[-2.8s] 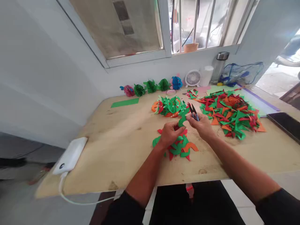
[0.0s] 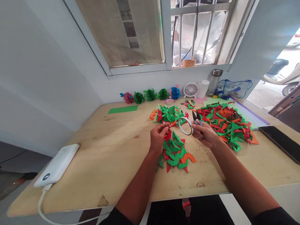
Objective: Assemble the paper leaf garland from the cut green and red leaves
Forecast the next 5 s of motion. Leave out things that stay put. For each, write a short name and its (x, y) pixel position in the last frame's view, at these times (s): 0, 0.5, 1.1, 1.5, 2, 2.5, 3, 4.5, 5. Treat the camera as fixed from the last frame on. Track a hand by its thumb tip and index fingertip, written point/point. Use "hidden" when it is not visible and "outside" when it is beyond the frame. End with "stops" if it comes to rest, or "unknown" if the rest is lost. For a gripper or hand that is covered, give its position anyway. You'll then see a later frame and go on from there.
blue-handled thread snips: (197, 119) (198, 121) (192, 128) (191, 125) (192, 128) (190, 129) (188, 131) (186, 130) (189, 129)
white tape roll: (186, 126) (183, 125) (171, 127) (183, 134) (182, 136) (181, 135) (180, 133) (179, 130) (179, 130)
left hand: (169, 127)/(170, 124) (170, 126)/(172, 127) (174, 129)/(175, 130) (184, 144)/(186, 144) (179, 133)/(181, 132) (177, 131)/(177, 133) (176, 130)/(177, 130) (175, 130)/(175, 130) (169, 127)/(169, 128)
right hand: (192, 126)/(194, 128) (192, 128)/(191, 129) (184, 129)/(183, 129) (185, 128)/(184, 130) (185, 129)/(183, 129) (185, 131)/(184, 129) (187, 132)/(183, 128) (184, 131)/(185, 130) (185, 129)/(185, 128)

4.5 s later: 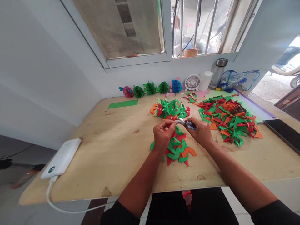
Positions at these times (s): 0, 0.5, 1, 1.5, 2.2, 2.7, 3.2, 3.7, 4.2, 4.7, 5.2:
blue-handled thread snips: (187, 124) (190, 123) (186, 128) (182, 129) (186, 126) (187, 126) (191, 117) (198, 115) (193, 115) (192, 116) (192, 119)
white tape roll: (180, 124) (180, 124) (174, 121) (177, 121) (179, 119) (179, 119) (178, 123) (186, 120) (192, 119) stops
short white tape strip: hidden hidden hidden hidden hidden hidden (171, 116) (172, 117) (176, 118) (180, 122) (179, 122)
left hand: (176, 124)/(176, 125) (169, 122)/(169, 122) unknown
right hand: (185, 125)/(186, 124) (185, 123)/(186, 123) (185, 122)/(180, 132) (181, 123)/(177, 132) (186, 119)/(182, 128) (186, 120)/(182, 129) (186, 120)/(184, 119) (193, 117)/(194, 118) (189, 118)/(187, 120) (186, 121)/(189, 124) (184, 123)/(187, 126)

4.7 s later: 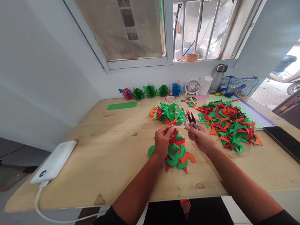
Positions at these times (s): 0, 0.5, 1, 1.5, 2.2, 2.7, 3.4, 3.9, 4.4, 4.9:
blue-handled thread snips: (193, 121) (192, 124) (191, 126) (187, 126) (191, 119) (183, 127) stops
left hand: (175, 127)/(177, 129) (172, 127)/(175, 131) (168, 124)/(172, 126) (180, 132)/(179, 136) (176, 127)/(177, 130) (173, 126)/(175, 128) (174, 127)/(175, 129) stops
right hand: (186, 127)/(189, 130) (184, 129)/(186, 131) (184, 132)/(186, 134) (182, 131)/(183, 135) (187, 124)/(184, 126) (184, 126)/(181, 136) (182, 128)/(181, 138) (182, 128)/(184, 137) (181, 131)/(184, 138) (181, 131)/(181, 137)

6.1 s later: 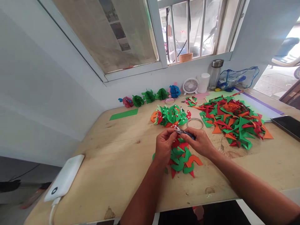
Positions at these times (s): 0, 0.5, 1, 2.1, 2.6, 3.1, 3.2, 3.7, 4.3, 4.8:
curved red paper leaf: (176, 142) (176, 143) (176, 143) (179, 143) (183, 143) (183, 144) (183, 144) (180, 144) (177, 145) (173, 142)
right hand: (181, 135)/(184, 139) (181, 136)/(183, 137) (181, 135)/(183, 137) (183, 132)/(184, 133) (185, 133)/(185, 133) (183, 134)/(186, 137) (183, 134)/(185, 137) (182, 136)/(183, 138) (184, 133)/(185, 135) (182, 134)/(184, 130)

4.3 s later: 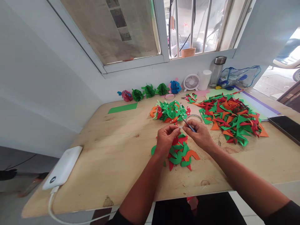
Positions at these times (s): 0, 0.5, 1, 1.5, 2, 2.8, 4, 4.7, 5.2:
left hand: (181, 129)/(180, 130) (175, 126)/(174, 124) (178, 127)/(179, 127) (179, 128)/(180, 127) (179, 128)/(179, 128) (182, 130)/(183, 128) (181, 130)/(181, 126) (179, 128)/(179, 128) (175, 126)/(175, 125)
right hand: (183, 128)/(185, 130) (182, 129)/(184, 125) (180, 132)/(181, 128) (180, 131)/(181, 129) (181, 131)/(181, 129) (183, 128)/(184, 129) (183, 127)/(185, 129) (184, 125)/(185, 122) (182, 129)/(181, 130)

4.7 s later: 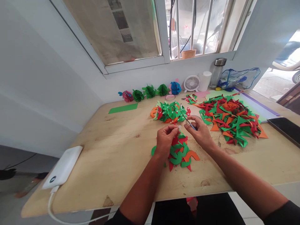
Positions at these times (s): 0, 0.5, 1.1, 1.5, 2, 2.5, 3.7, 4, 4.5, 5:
blue-handled thread snips: (190, 124) (186, 128) (185, 128) (185, 128) (184, 129) (185, 129) (187, 126) (185, 127) (188, 126) (189, 127)
left hand: (179, 128)/(179, 129) (175, 126)/(175, 126) (174, 126)/(175, 125) (176, 127)/(176, 126) (175, 127)/(176, 126) (176, 127)/(176, 126) (175, 126)/(174, 124) (175, 126)/(174, 123) (185, 131)/(184, 129) (178, 128)/(178, 125)
right hand: (184, 126)/(185, 123) (182, 129)/(181, 130) (181, 130)/(181, 131) (181, 131)/(180, 130) (181, 131)/(179, 131) (181, 131)/(180, 131) (183, 128)/(184, 128) (182, 129)/(183, 129) (183, 128)/(184, 130) (182, 129)/(185, 132)

